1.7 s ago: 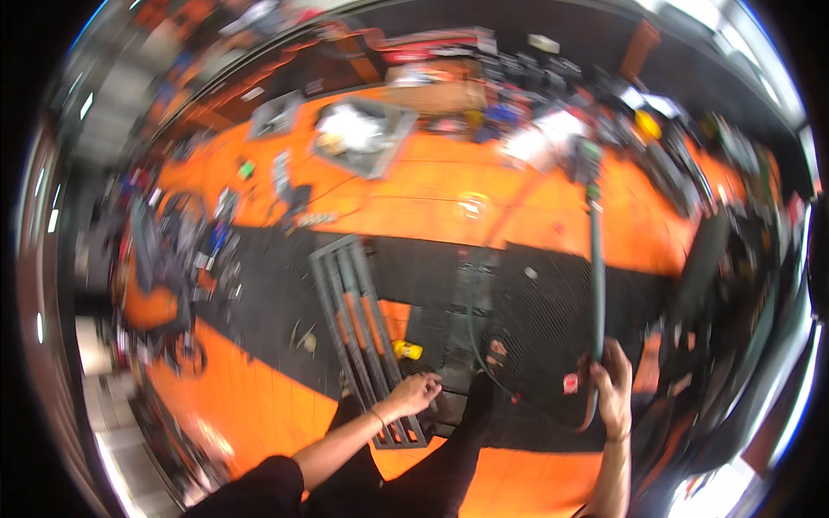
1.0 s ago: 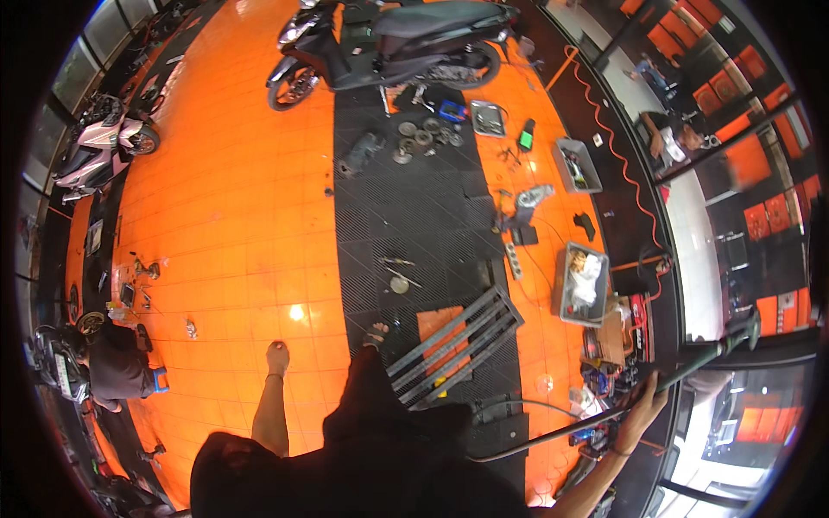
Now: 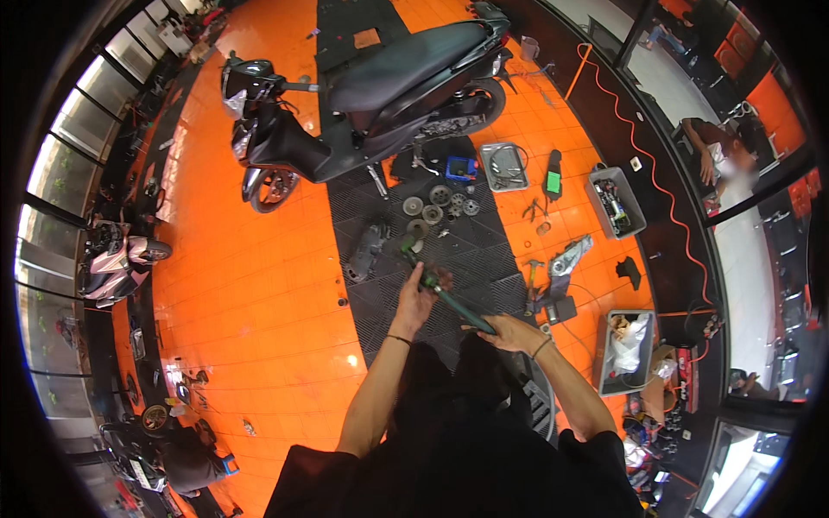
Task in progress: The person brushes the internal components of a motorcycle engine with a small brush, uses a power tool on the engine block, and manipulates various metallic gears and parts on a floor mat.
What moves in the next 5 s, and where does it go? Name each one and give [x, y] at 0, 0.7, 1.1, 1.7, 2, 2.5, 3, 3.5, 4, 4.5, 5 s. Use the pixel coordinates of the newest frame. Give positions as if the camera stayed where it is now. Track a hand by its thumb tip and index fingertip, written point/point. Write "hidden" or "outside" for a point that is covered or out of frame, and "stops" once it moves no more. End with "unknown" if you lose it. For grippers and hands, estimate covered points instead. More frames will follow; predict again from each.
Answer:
green spray nozzle with hose: [413, 250] [438, 156] [418, 165] [416, 153] [411, 150] [412, 154] [411, 156] [416, 150] [413, 151] stops
left hand: [419, 268]/[434, 269] [457, 146]/[459, 148] [444, 167]/[442, 162] [433, 154]/[434, 155] [430, 153]/[431, 156] [431, 155]/[433, 158] [431, 155]/[434, 159] [434, 152]/[436, 156] [429, 153]/[431, 156] [416, 164]/[419, 165] [416, 163]/[419, 165]
right hand: [481, 335]/[482, 328] [495, 200]/[490, 192] [465, 202]/[461, 195] [449, 186]/[451, 182] [441, 187]/[443, 184] [441, 187]/[444, 184] [442, 187]/[444, 185] [443, 187]/[446, 185] [442, 189]/[444, 188] [454, 186]/[456, 184] [495, 189]/[497, 179]

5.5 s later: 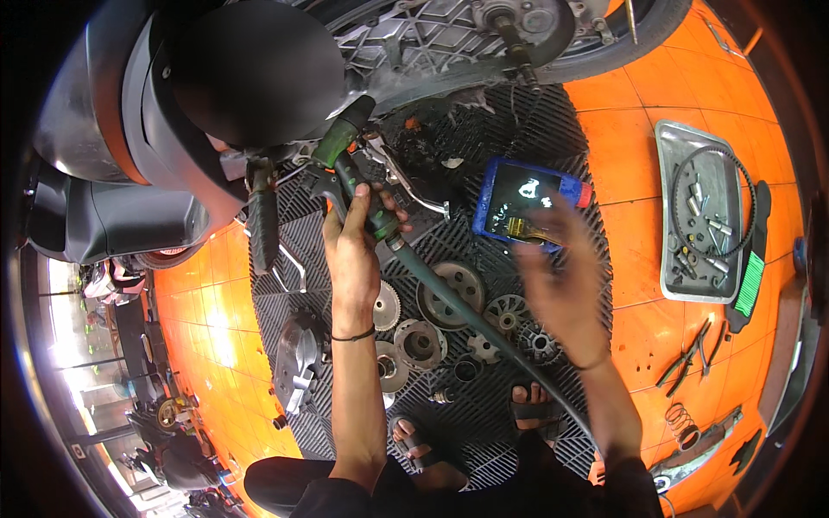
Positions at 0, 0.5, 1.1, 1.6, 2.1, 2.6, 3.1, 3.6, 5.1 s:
green spray nozzle with hose: [337, 146] [347, 170] [384, 153] [344, 182] [330, 195] [309, 188] [302, 191] [296, 197] [329, 252]
left hand: [361, 186]/[381, 192] [418, 249]/[384, 217] [504, 270]/[492, 260] [483, 277]/[472, 259] [451, 243]/[443, 228] [451, 240]/[444, 229] [438, 241]/[432, 235] [396, 221]/[394, 219] [349, 274]/[360, 270]
right hand: [524, 246]/[556, 190] [349, 208]/[384, 142] [390, 194]/[395, 122] [365, 238]/[364, 142] [362, 250]/[346, 159] [342, 259]/[324, 148] [336, 254]/[326, 155] [324, 256]/[321, 160] [561, 237]/[576, 217]

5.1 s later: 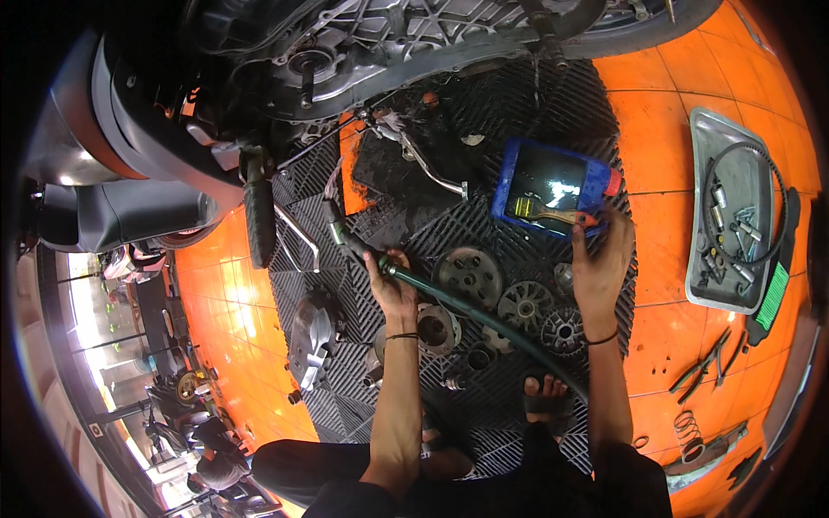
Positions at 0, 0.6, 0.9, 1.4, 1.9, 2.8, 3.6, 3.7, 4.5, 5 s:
green spray nozzle with hose: [342, 233] [333, 218] [345, 211] [334, 227] [351, 216] [342, 237] [335, 245] [338, 241] [339, 229] [332, 248]
paintbrush with orange handle: [551, 212] [551, 212] [551, 212] [551, 212] [551, 212] [579, 217] [399, 78] [400, 65] [376, 60] [355, 98]
left hand: [362, 255]/[374, 251] [342, 225]/[357, 213] [357, 218]/[368, 215] [352, 222]/[356, 221] [368, 222]/[378, 212] [360, 248]/[370, 232] [374, 247]/[381, 244] [378, 245]/[383, 242] [382, 240]/[388, 237] [377, 255]/[382, 253]
right hand: [583, 227]/[600, 207] [379, 278]/[394, 264] [395, 273]/[408, 257] [410, 266]/[412, 251] [522, 238]/[553, 217] [589, 212]/[577, 209] [402, 86]/[397, 67] [396, 79]/[397, 63] [373, 78]/[373, 59] [346, 100]/[349, 81]

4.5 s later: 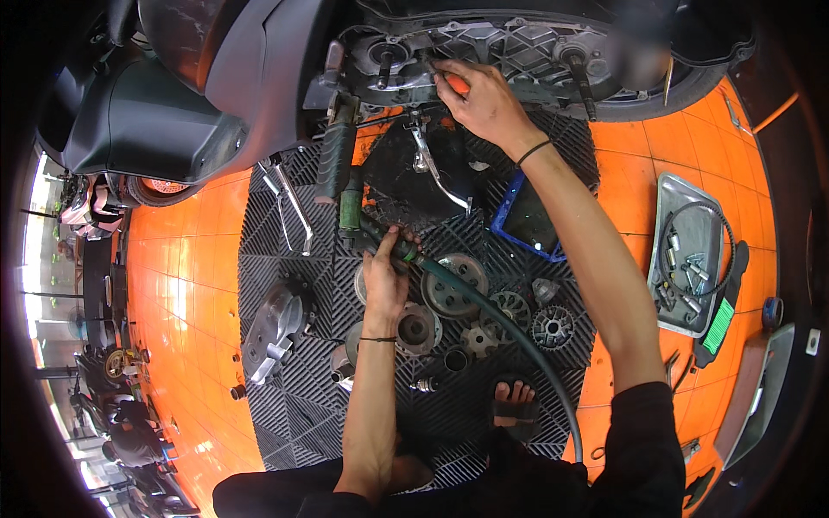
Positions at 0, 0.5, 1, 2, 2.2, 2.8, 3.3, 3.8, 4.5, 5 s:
green spray nozzle with hose: [351, 214] [339, 231] [343, 227] [383, 163] [377, 167] [368, 171] [362, 182] [361, 182] [368, 158] [344, 179]
paintbrush with orange handle: [444, 75] [411, 100] [411, 112] [510, 235] [508, 234] [473, 121] [453, 111] [399, 113] [416, 91] [420, 92]
left hand: [390, 232]/[396, 231] [381, 245]/[386, 245] [386, 246]/[389, 244] [422, 177]/[426, 192] [419, 181]/[424, 197] [409, 185]/[420, 203] [400, 195]/[405, 205] [401, 195]/[409, 208] [418, 178]/[421, 190] [384, 196]/[392, 210]
right hand: [438, 88]/[439, 73] [405, 99]/[409, 84] [409, 112]/[406, 104] [520, 248]/[523, 222] [515, 243]/[518, 218] [475, 114]/[467, 108] [457, 105]/[457, 100] [400, 108]/[399, 100] [416, 85]/[422, 65] [418, 92]/[422, 76]

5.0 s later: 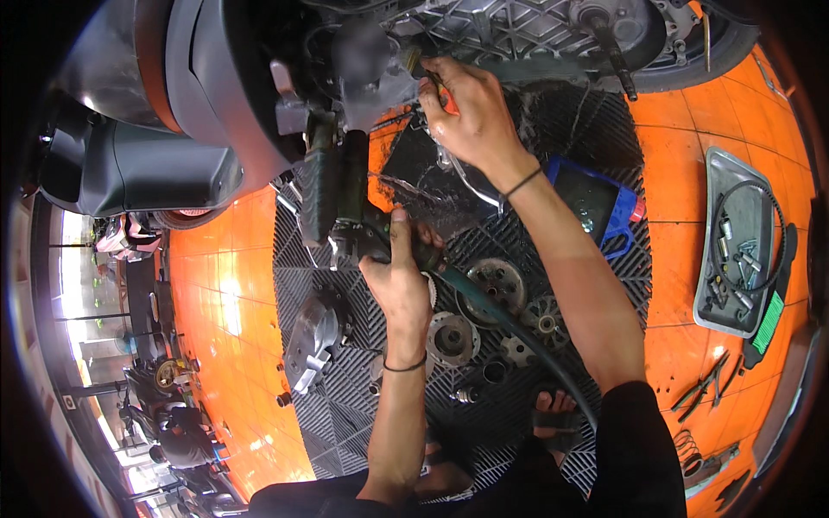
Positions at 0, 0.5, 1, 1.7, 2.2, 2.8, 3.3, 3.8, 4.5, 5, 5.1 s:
green spray nozzle with hose: [351, 197] [354, 195] [353, 207] [347, 210] [363, 223] [375, 253] [363, 212] [401, 240] [398, 252] stops
paintbrush with orange handle: [431, 80] [372, 84] [371, 84] [340, 103] [423, 107] [451, 197] [485, 252] [505, 238] stops
left hand: [399, 211]/[411, 224] [403, 211]/[418, 222] [398, 220]/[409, 229] [390, 220]/[401, 230] [407, 222]/[414, 229] [379, 231]/[400, 226] [383, 214]/[394, 207] [430, 225]/[412, 244] [145, 132]/[136, 119] [609, 185]/[590, 148] [608, 196]/[586, 164]
right hand: [423, 83]/[425, 64] [356, 88]/[361, 73] [353, 80]/[358, 75] [346, 118]/[347, 104] [412, 107]/[417, 102] [452, 205]/[458, 194] [476, 302]/[495, 270] [578, 371]/[589, 352] [662, 316]/[668, 295] [807, 294]/[811, 297] unknown

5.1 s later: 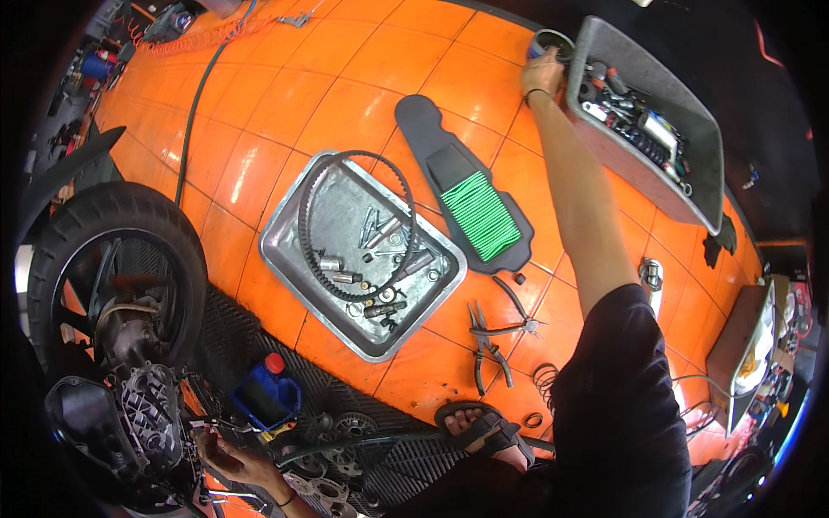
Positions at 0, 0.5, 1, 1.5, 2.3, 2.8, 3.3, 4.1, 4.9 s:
green spray nozzle with hose: [262, 474] [262, 474] [262, 474] [262, 474] [262, 474] [262, 474] [262, 474] [262, 474] [270, 455]
small blue can: [549, 49] [552, 60] [347, 248] outside outside hidden hidden hidden hidden
left hand: [215, 443]/[205, 433] [229, 450]/[212, 443] outside unknown
right hand: [539, 53]/[545, 51] [516, 50]/[520, 50] [412, 177]/[415, 162] [336, 509]/[330, 509] outside [278, 500]/[270, 508] [295, 510]/outside [391, 507]/[375, 498] [295, 416]/[286, 410]

